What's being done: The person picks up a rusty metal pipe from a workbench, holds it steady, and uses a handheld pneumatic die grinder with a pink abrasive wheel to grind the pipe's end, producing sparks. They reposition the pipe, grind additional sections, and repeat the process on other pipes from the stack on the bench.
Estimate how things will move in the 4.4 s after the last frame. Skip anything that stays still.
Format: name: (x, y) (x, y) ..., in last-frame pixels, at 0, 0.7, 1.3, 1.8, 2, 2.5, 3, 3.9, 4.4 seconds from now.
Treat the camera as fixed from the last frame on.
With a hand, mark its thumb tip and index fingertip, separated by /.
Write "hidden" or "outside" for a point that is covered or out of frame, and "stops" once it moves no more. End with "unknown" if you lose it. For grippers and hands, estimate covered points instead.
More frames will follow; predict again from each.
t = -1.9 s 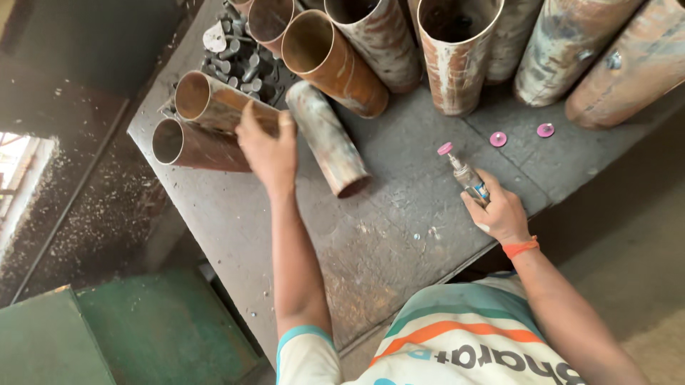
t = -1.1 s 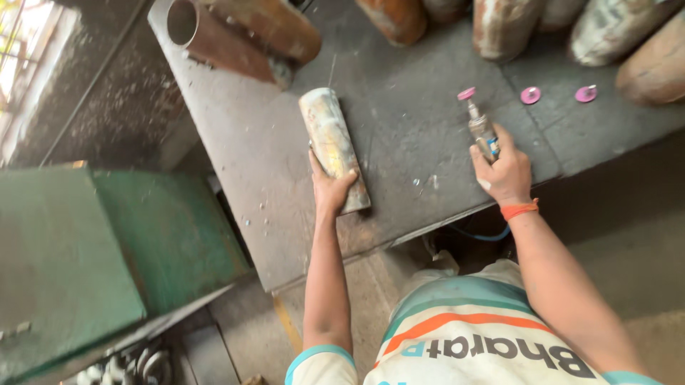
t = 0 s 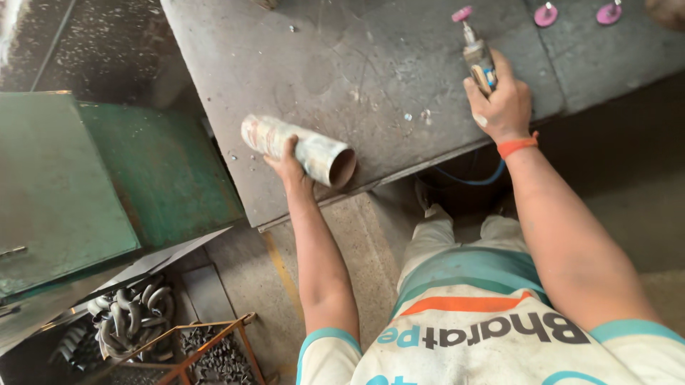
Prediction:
pale grey-green mottled metal pipe: (299, 151) (303, 139) stops
pneumatic die grinder with pink wheel: (478, 61) (405, 183) (345, 155) (339, 158) (339, 156) (341, 156) hidden hidden hidden
left hand: (296, 139)/(268, 144) (300, 122)/(252, 117) stops
right hand: (467, 80)/(487, 50) (409, 199)/(407, 169) (348, 172)/(345, 162) (346, 175)/(342, 173) (345, 174)/(342, 170) (348, 174)/(343, 171) (339, 172)/(338, 173) (345, 172)/(342, 174) (345, 173)/(342, 171)

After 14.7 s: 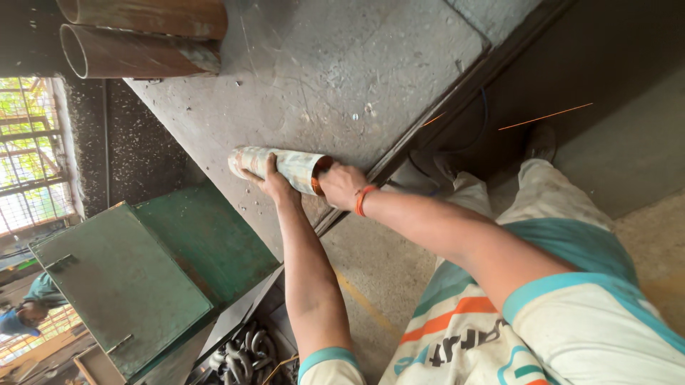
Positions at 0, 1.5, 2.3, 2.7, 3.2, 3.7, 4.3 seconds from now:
pale grey-green mottled metal pipe: (281, 168) (281, 168) (280, 169) (280, 169) (283, 170) (293, 162) (246, 105)
pneumatic die grinder with pink wheel: hidden hidden (354, 176) (379, 59) (385, 57) (395, 46) (410, 34)
left hand: (271, 154)/(238, 163) (272, 155)/(241, 165) (271, 157)/(240, 166) (267, 157)/(236, 166) (271, 156)/(239, 166) (275, 149)/(261, 157) (233, 99)/(213, 96)
right hand: (333, 187)/(330, 185) (331, 187)/(332, 186) (359, 194)/(357, 158) (381, 87)/(389, 40) (385, 80)/(400, 31) (392, 71)/(408, 23) (402, 57)/(419, 12)

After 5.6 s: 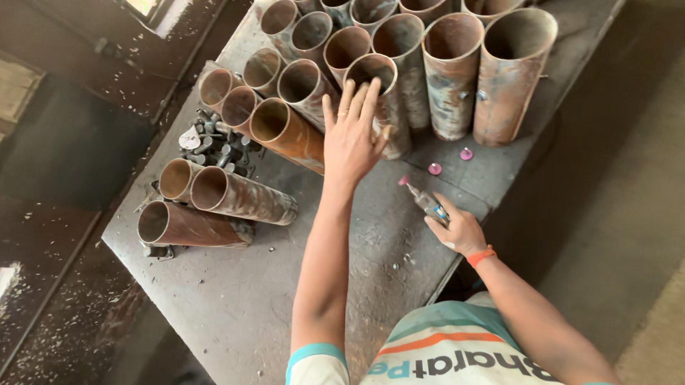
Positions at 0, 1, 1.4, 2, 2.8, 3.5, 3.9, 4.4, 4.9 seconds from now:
rusty metal pipe with white patches: (381, 105) (349, 203) (311, 298) (302, 353) stops
pneumatic die grinder with pink wheel: (430, 204) (439, 198) (431, 201) (421, 231) (387, 337) (372, 342) (370, 344) (365, 344) hidden
left hand: (385, 127)/(367, 83) (368, 222)/(330, 192) (319, 284)/(288, 296) (296, 333)/(261, 376) (303, 334)/(269, 377) (305, 335)/(272, 376) (305, 335)/(272, 378) (301, 338)/(270, 378) (300, 338)/(270, 377)
right hand: (428, 219)/(437, 192) (435, 213)/(444, 189) (430, 218)/(436, 193) (429, 247)/(425, 225) (399, 354)/(381, 336) (387, 356)/(383, 357) (385, 359)/(380, 360) (380, 358)/(375, 360) (375, 363)/(373, 366)

